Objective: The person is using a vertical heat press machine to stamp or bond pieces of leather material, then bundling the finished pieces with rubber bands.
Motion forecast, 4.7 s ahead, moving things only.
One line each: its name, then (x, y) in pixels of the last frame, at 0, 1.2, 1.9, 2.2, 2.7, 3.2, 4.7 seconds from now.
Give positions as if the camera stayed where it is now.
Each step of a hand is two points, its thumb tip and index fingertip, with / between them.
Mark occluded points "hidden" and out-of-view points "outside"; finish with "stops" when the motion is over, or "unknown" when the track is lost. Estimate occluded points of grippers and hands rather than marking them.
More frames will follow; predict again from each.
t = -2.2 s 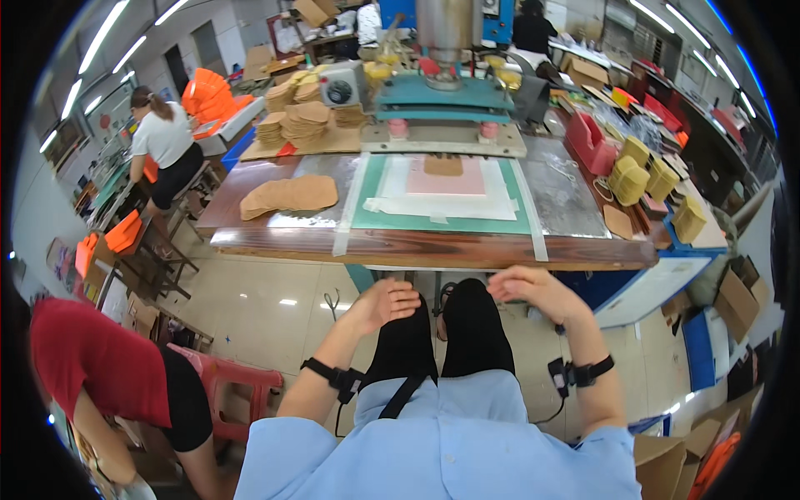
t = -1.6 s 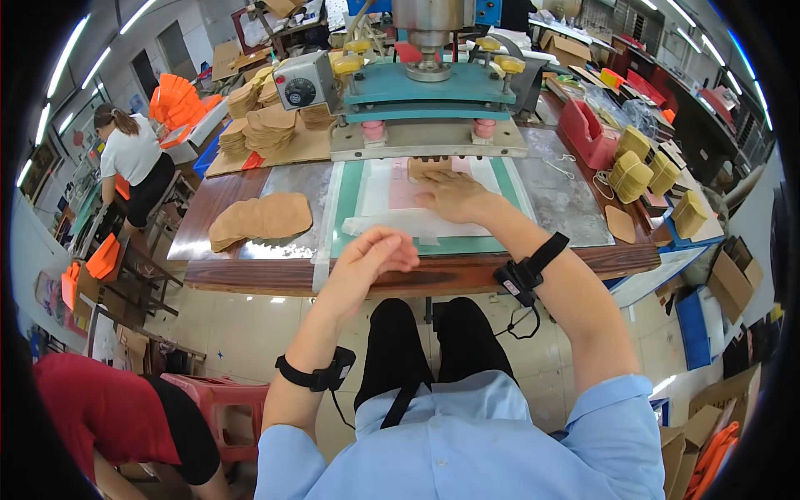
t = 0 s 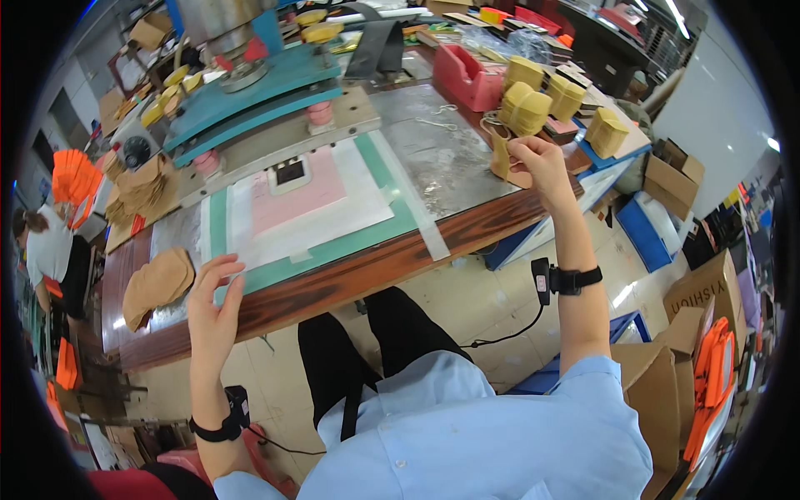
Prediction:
tan leather piece: (501, 156) (293, 175) stops
right hand: (511, 145)/(506, 150) (305, 206)/(303, 178) (315, 204)/(312, 178) (317, 204)/(314, 175) (328, 194)/(321, 180) (340, 182)/(322, 183) (344, 182)/(320, 178)

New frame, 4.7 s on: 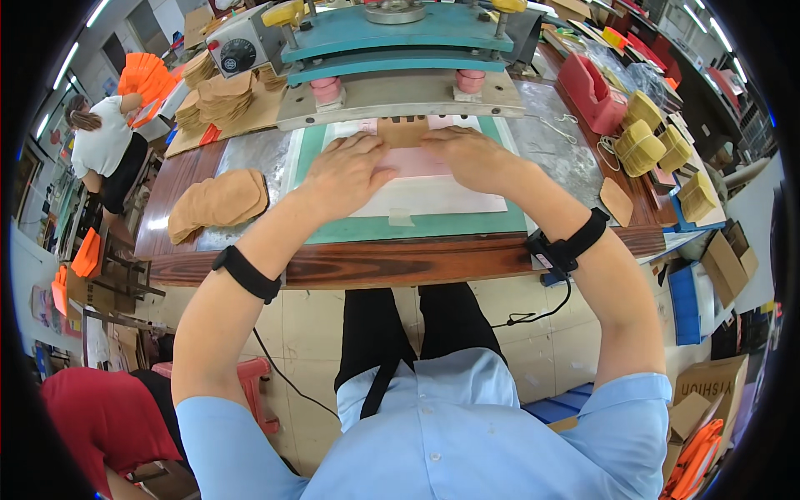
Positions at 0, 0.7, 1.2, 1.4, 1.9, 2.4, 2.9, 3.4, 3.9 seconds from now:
left hand: (391, 172)/(384, 146) (392, 173)/(383, 146) (390, 389)/(389, 381) (381, 336)/(388, 336) (312, 235)/(326, 220) (312, 231)/(323, 221) (308, 232)/(320, 215) (308, 227)/(320, 205) (306, 227)/(318, 206)
right hand: (455, 156)/(429, 144) (452, 155)/(431, 149) (509, 357)/(488, 349) (483, 296)/(469, 293) (499, 221)/(481, 210) (497, 219)/(481, 204) (493, 218)/(471, 203) (491, 213)/(473, 197) (490, 213)/(470, 195)

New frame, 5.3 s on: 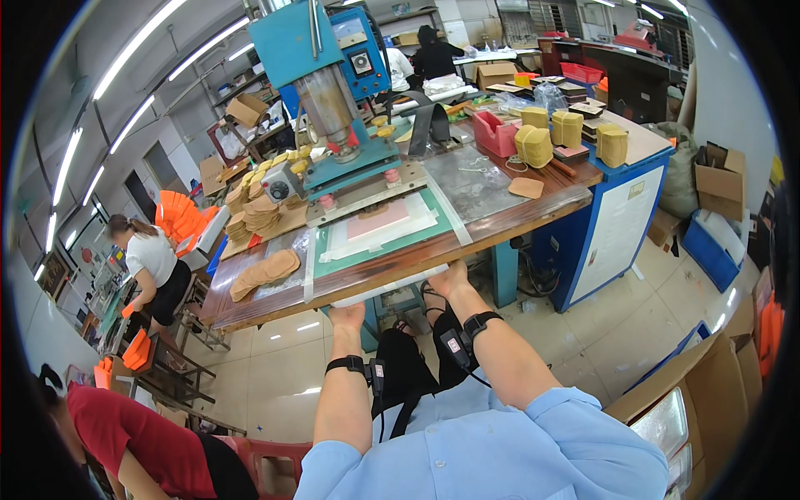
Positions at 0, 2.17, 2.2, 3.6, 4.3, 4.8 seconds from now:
tan leather piece: (374, 211) (374, 211) (374, 211) (285, 266) hidden hidden
tan leather piece: (525, 187) (525, 187) (525, 187) (516, 181) (389, 228) (382, 221)
left hand: (330, 293)/(337, 277) (369, 297)/(384, 304) (365, 292)/(379, 298) (291, 261)/(286, 250) (383, 256)/(379, 232) (374, 251)/(376, 230)
right hand: (451, 247)/(435, 240) (392, 245)/(388, 239) (388, 245)/(384, 238) (521, 190)/(522, 189) (409, 241)/(401, 234) (396, 237)/(393, 230)

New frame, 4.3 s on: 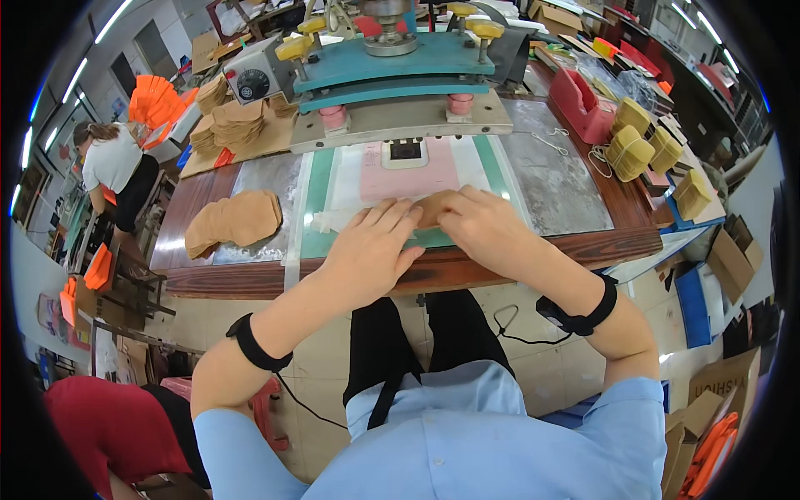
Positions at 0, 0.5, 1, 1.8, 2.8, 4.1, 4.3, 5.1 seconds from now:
tan leather piece: (432, 207) (418, 182) (407, 155) stops
left hand: (413, 247)/(414, 208) (395, 224)/(405, 191) (398, 197)/(399, 169) (406, 199)/(389, 164) (402, 191)/(389, 171) (318, 257)/(336, 239) (323, 253)/(334, 239) (318, 248)/(329, 227)
right hand: (454, 231)/(444, 217) (432, 211)/(430, 200) (419, 203)/(417, 180) (436, 184)/(428, 167) (448, 172)/(431, 168) (500, 235)/(483, 222) (500, 235)/(487, 221) (494, 228)/(475, 212)

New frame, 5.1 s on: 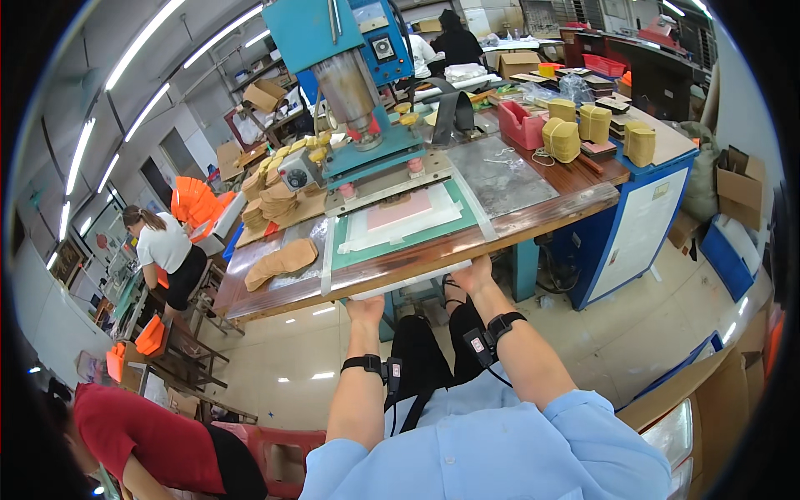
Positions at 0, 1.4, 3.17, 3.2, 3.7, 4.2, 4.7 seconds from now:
left hand: (349, 285)/(356, 268) (349, 284)/(356, 268) (348, 284)/(355, 267) (349, 284)/(355, 267) (348, 284)/(355, 267) (356, 292)/(368, 279) (384, 303)/(401, 312)
right hand: (477, 239)/(460, 233) (476, 240)/(460, 232) (475, 239)/(460, 232) (475, 239)/(460, 232) (475, 239)/(461, 231) (481, 270)/(470, 274) (404, 232)/(403, 223)

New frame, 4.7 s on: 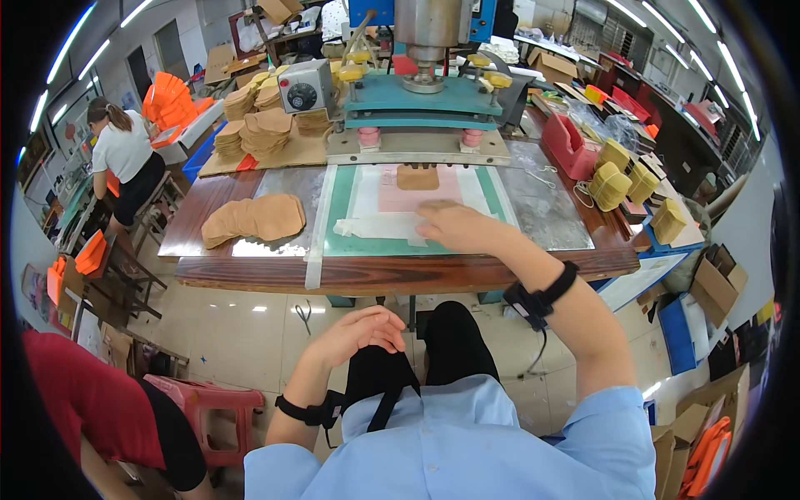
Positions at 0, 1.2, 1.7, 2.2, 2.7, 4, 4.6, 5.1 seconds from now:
tan leather piece: (418, 177) (280, 222) hidden hidden hidden hidden hidden hidden
pile of tan leather pieces: (254, 219) (252, 224) (260, 220) (263, 209) (283, 225) (204, 196) stops
left hand: (382, 315)/(398, 328) (214, 229)/(203, 224) (234, 198)/(237, 199) (268, 216)/(259, 186) (285, 247)/(273, 213) (201, 188)/(202, 188) (146, 200)/(164, 180) unknown
right hand: (423, 229)/(420, 214) (303, 248)/(297, 216) (296, 235)/(298, 206) (283, 231)/(286, 176) (288, 248)/(282, 193) (429, 238)/(419, 234) (565, 203)/(560, 194) (597, 193)/(616, 166)

